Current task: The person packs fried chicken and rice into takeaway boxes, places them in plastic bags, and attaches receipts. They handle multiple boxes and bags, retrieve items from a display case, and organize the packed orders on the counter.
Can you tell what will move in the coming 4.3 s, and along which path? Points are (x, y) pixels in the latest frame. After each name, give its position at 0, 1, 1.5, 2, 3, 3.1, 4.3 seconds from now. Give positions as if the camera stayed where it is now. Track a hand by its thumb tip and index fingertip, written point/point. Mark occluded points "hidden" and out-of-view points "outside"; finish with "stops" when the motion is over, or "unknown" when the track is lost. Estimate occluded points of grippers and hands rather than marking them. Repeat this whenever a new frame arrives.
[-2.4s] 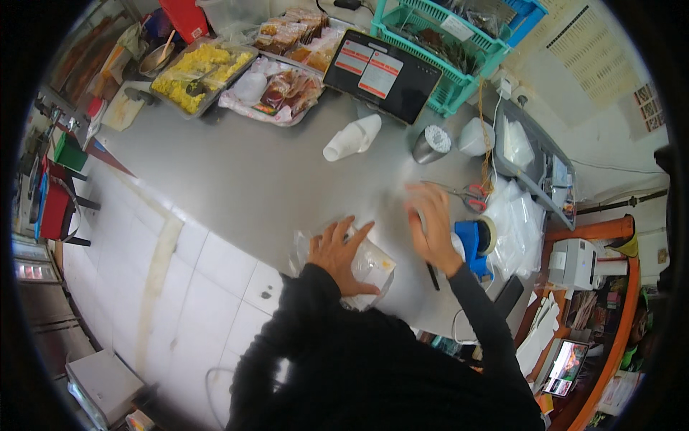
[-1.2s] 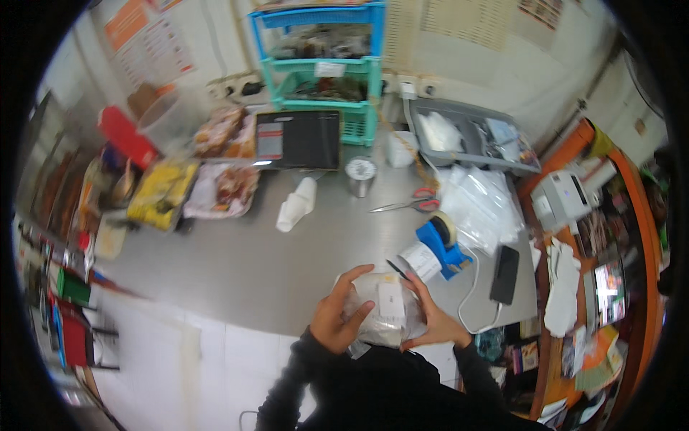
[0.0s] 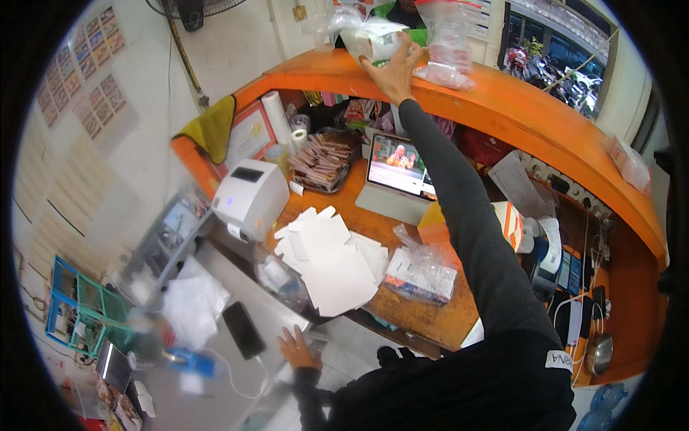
takeaway box in clear plastic bag: (372, 39) (452, 72) (452, 72) hidden hidden hidden hidden
long printed order receipt: (550, 246) (552, 243) (526, 280) (458, 324) (445, 334) (444, 335) (535, 320)
printed receipt strip: hidden (497, 327) (497, 327) (497, 327) (497, 327) (497, 327) (498, 307)
left hand: (318, 354)/(295, 326) (278, 316)/(277, 304) (347, 333)/(343, 324) (431, 335)/(440, 306) (450, 319)/(460, 312) (448, 319)/(459, 313) (481, 337)/(477, 327)
right hand: (361, 61)/(402, 34) (549, 270)/(558, 256) (486, 309)/(479, 306) (523, 349)/(529, 338) (418, 372)/(420, 377) (417, 370)/(419, 375) (525, 299)/(535, 282)

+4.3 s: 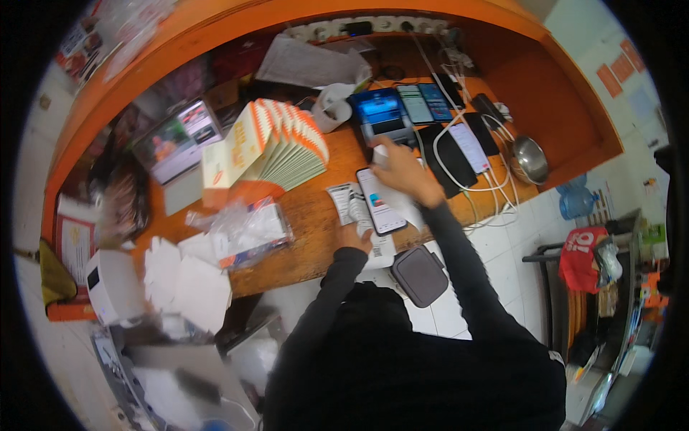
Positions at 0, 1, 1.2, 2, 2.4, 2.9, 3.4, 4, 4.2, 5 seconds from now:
long printed order receipt: (396, 194) (314, 220) (443, 202) (507, 106) (506, 118) (418, 124) (233, 280) (231, 290) (237, 299) (278, 299)
printed receipt with QR code: (375, 237) (340, 200) (377, 191) (357, 173) (351, 169) (350, 165) (178, 307) (124, 335) (147, 318) hidden
left hand: (368, 231)/(357, 225) (316, 234)/(301, 219) (314, 227)/(299, 212) (344, 231)/(336, 215) (339, 224)/(327, 210) (338, 211)/(329, 191) (237, 293)/(225, 275) (156, 335)/(137, 335) (177, 325)/(164, 318) (204, 302)/(190, 307)
right hand: (378, 170)/(377, 144) (345, 250)/(348, 244) (435, 195)/(435, 193) (501, 112)/(504, 107) (510, 122)/(513, 123) (428, 147)/(422, 134) (246, 303)/(235, 293) (243, 303)/(232, 299) (250, 317)/(241, 315) (284, 319)/(277, 315)

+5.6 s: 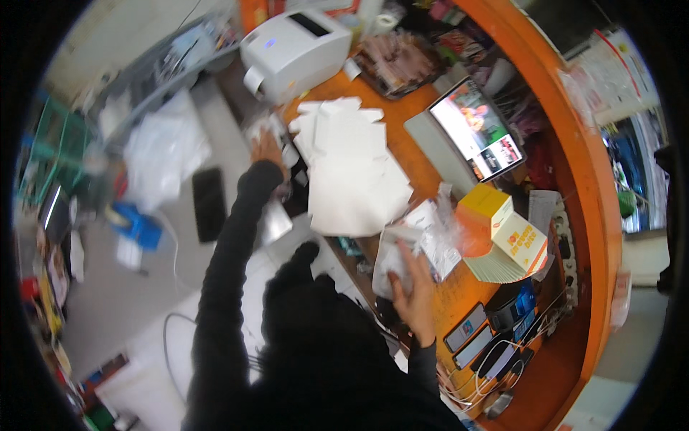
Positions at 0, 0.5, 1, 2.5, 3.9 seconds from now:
long printed order receipt: (394, 262) (293, 342) (152, 409) (85, 298) (78, 304)
curled white paper strip: (76, 256) (76, 256) (76, 256) (76, 256) (127, 271)
left hand: (283, 170)/(270, 133) (296, 362)/(253, 313) (185, 410)/(171, 401) (114, 325)/(104, 315) (110, 306)/(98, 291)
right hand: (396, 275)/(400, 244) (313, 319)/(301, 273) (155, 399)/(130, 385) (87, 277)/(82, 263) (149, 251)/(150, 222)

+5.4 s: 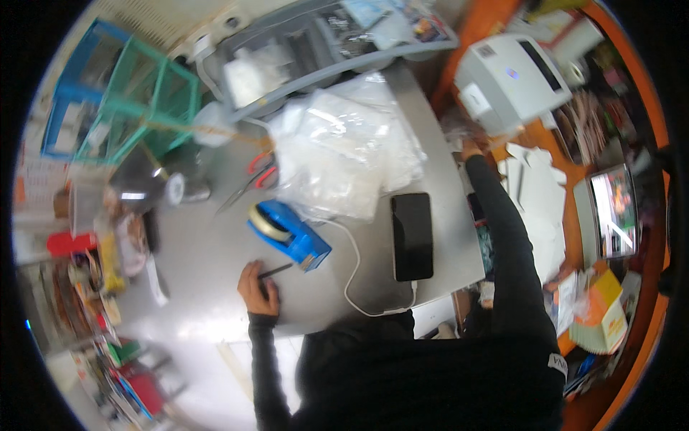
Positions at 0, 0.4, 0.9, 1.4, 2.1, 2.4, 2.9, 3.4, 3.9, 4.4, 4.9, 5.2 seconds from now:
blue and pink takeaway box: hidden hidden hidden hidden hidden hidden hidden hidden (94, 210) (55, 265) (108, 364) (114, 370)
left hand: (268, 282)/(259, 263) (270, 279)/(254, 264) (218, 345)/(203, 342) (297, 358)/(292, 354) (247, 373)/(250, 372) (227, 378)/(228, 376) (202, 389)/(202, 387) (186, 376)/(186, 374) (188, 368)/(188, 365) (168, 364)/(168, 362) (113, 369)/(113, 364) (117, 376)/(119, 374)
right hand: (455, 150)/(458, 142) (468, 149)/(465, 130) (466, 158)/(469, 153) (155, 321)/(151, 323) (110, 321)/(111, 321) (91, 294)/(92, 295) (83, 213)/(83, 204) (84, 213)/(89, 202) (83, 207)/(88, 199) (50, 272)/(47, 265) (99, 356)/(99, 355) (116, 371)/(113, 369)

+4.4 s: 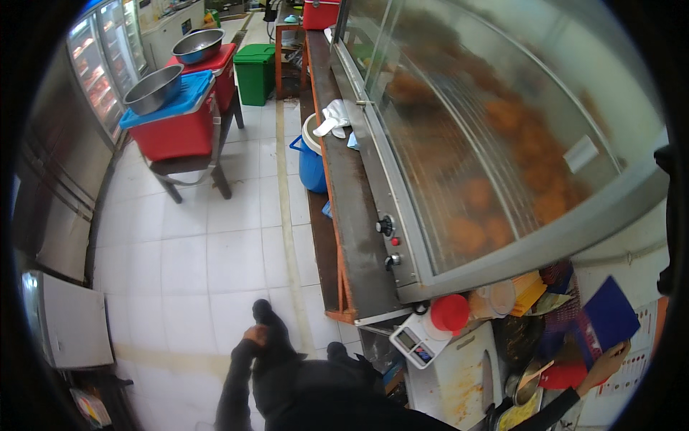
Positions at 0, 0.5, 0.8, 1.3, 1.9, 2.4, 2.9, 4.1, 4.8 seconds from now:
blue and pink takeaway box: (606, 318) (269, 243) (222, 149) (221, 83) (230, 62) (224, 118) hidden (240, 133) (279, 252)
wrapped white rice portion: hidden hidden hidden hidden hidden hidden hidden (294, 109) (259, 239)
left hand: (265, 336)/(265, 328) (280, 265)/(293, 258) (225, 182)/(231, 192) (211, 117)/(207, 116) (227, 91)/(236, 80) (211, 124)/(208, 122) (219, 161)/(207, 172) (223, 151)/(224, 149) (269, 234)/(286, 230)
right hand: (618, 344)/(623, 340) (361, 250)/(364, 243) (251, 217)/(258, 192) (243, 117)/(237, 115) (236, 89)/(236, 89) (264, 89)/(263, 81) (334, 192)/(342, 194) (291, 126)/(305, 124) (254, 243)/(272, 255)

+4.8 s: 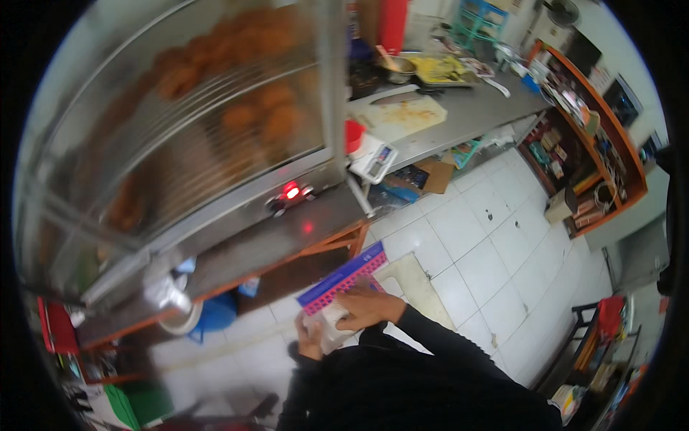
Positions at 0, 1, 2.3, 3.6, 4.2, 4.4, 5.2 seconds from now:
blue and pink takeaway box: (340, 293) (456, 124) (467, 95) stops
wrapped white rice portion: (336, 317) hidden (467, 99) (467, 99) (467, 99) hidden hidden
sliding glass door of display case: (199, 124) (199, 124) (199, 124) (199, 124) (199, 124) (199, 124) (216, 78)
left hand: (314, 321)/(302, 308) (399, 160)/(392, 156) (454, 88)/(454, 95) (449, 158)/(445, 155) (436, 139)/(420, 143) (434, 141)/(416, 139) (259, 12)/(246, 3)
right hand: (336, 326)/(338, 307) (457, 141)/(467, 129) (434, 34)/(432, 39) (422, 83)/(377, 130) (435, 57)/(376, 52) (454, 60)/(409, 44) (332, 79)/(353, 52)

